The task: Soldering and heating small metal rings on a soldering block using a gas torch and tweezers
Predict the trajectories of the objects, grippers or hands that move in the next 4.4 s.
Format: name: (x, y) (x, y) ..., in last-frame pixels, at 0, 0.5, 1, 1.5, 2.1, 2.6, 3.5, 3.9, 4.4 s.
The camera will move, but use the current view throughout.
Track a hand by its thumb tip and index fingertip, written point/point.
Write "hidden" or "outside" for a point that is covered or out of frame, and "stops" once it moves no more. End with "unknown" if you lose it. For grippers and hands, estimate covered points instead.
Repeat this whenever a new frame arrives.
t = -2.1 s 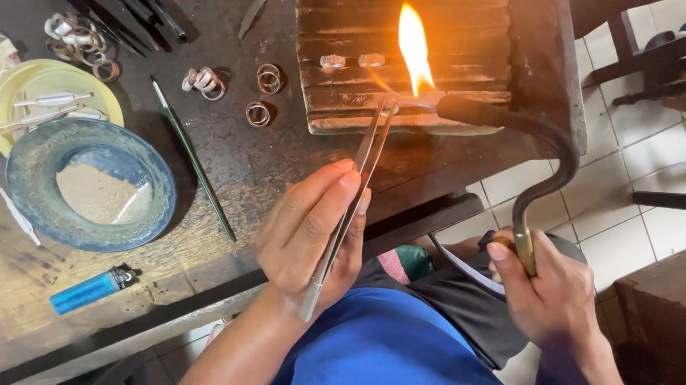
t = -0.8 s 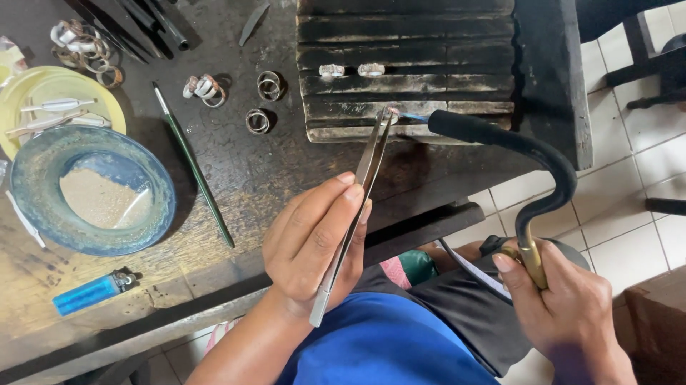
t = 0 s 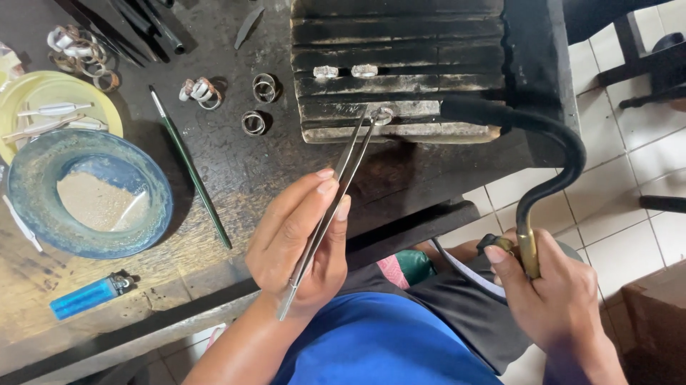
long metal tweezers: (327, 214) (324, 215) (232, 164) (291, 51) (314, 134) (340, 139) (333, 158) (358, 217) (382, 207)
gas torch with curved black neck: (573, 158) (575, 154) (606, 131) (613, 131) (651, 131) (645, 139) (651, 150) (655, 156) (644, 168)
small silver ring: (382, 114) (382, 114) (382, 114) (381, 121) (426, 114) (430, 116) (425, 114) (432, 113) (432, 113)
left hand: (342, 204)/(334, 188) (338, 208)/(329, 191) (305, 153)/(302, 136) (340, 97)/(354, 89) (369, 128)/(371, 119) (380, 137)/(384, 127) (373, 155)/(375, 133) (369, 212)/(356, 186) (392, 202)/(385, 181)
right hand: (496, 253)/(510, 247) (499, 247)/(499, 253) (507, 239)/(508, 244) (511, 238)/(507, 245) (524, 236)/(513, 248) (526, 241)/(516, 254) (527, 248)/(521, 259) (530, 254)/(525, 261) (529, 263)/(527, 266)

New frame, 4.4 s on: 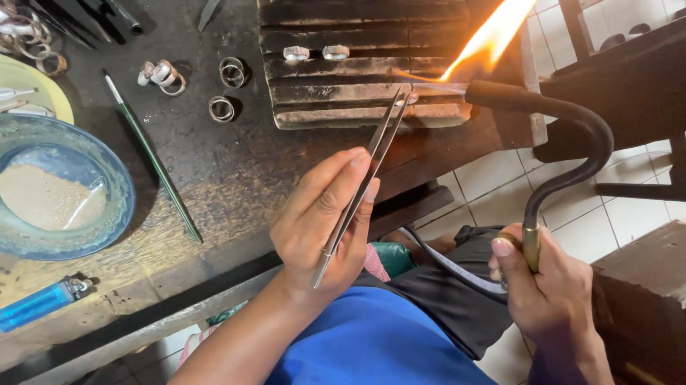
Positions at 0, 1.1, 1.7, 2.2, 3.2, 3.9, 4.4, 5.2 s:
long metal tweezers: (361, 187) (372, 188) (375, 185) stops
gas torch with curved black neck: (602, 144) (579, 162) (591, 160) (570, 165) (575, 162) (584, 159) (576, 165) (575, 163)
left hand: (371, 182)/(363, 160) (382, 182)/(372, 160) (385, 178)/(382, 164) stops
right hand: (504, 242)/(502, 245) (515, 249)/(513, 242) (518, 246)/(518, 240) (511, 248)/(512, 242) (506, 250)/(509, 250) stops

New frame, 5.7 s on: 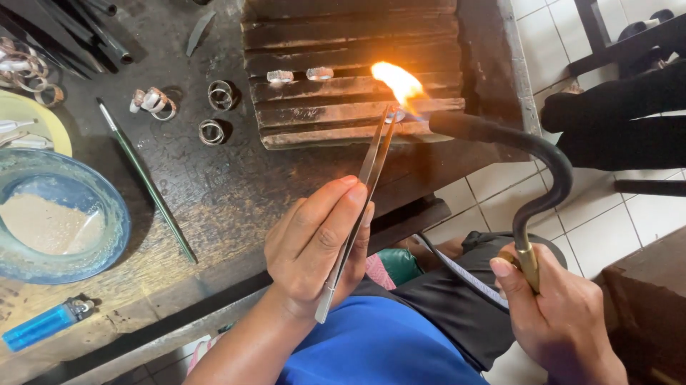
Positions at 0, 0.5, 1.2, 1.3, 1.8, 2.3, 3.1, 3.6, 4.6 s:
gas torch with curved black neck: (562, 174) (571, 173) (569, 174) (575, 174) (576, 175) (572, 172) (568, 173) (569, 174) (606, 163)

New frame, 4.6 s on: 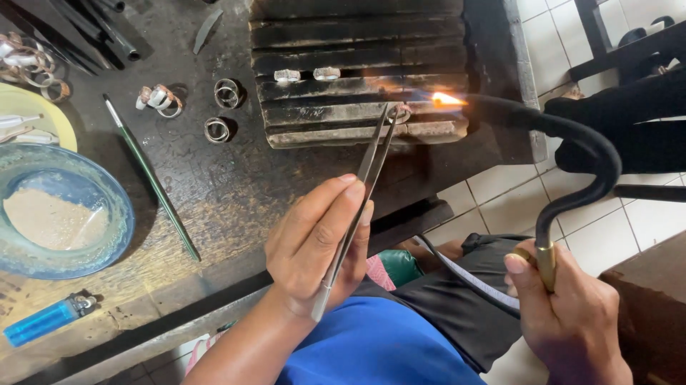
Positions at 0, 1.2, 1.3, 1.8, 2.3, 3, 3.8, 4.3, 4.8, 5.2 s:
gas torch with curved black neck: (609, 166) (512, 149) (509, 147) (505, 147) (534, 155) (568, 170) (565, 181) (553, 183) stops
right hand: (516, 263)/(517, 261) (489, 246)/(497, 250) (485, 245)/(497, 251) (481, 245)/(492, 252) (491, 249)/(495, 251) (499, 264)/(500, 264) (502, 267)/(500, 262) (496, 265)/(502, 258) stops

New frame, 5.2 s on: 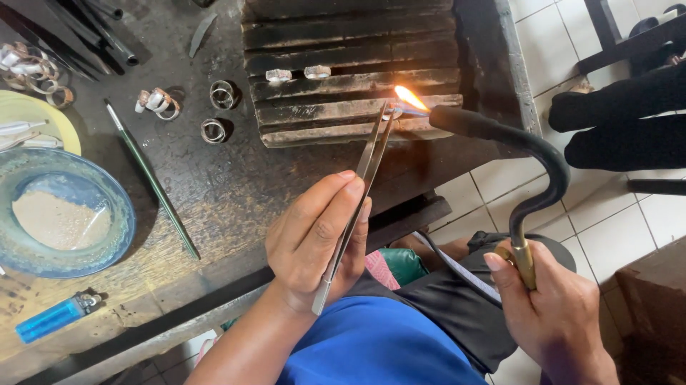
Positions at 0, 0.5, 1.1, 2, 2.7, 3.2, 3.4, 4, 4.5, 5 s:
gas torch with curved black neck: (558, 174) (574, 175) stops

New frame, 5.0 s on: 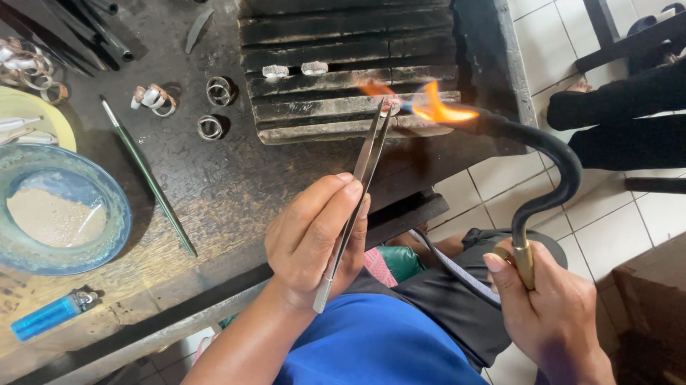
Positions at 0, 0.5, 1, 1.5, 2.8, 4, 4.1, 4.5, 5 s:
gas torch with curved black neck: (571, 172) (573, 175) (579, 172) (573, 174) (582, 173) (590, 176) (586, 176) (583, 175) (577, 178)

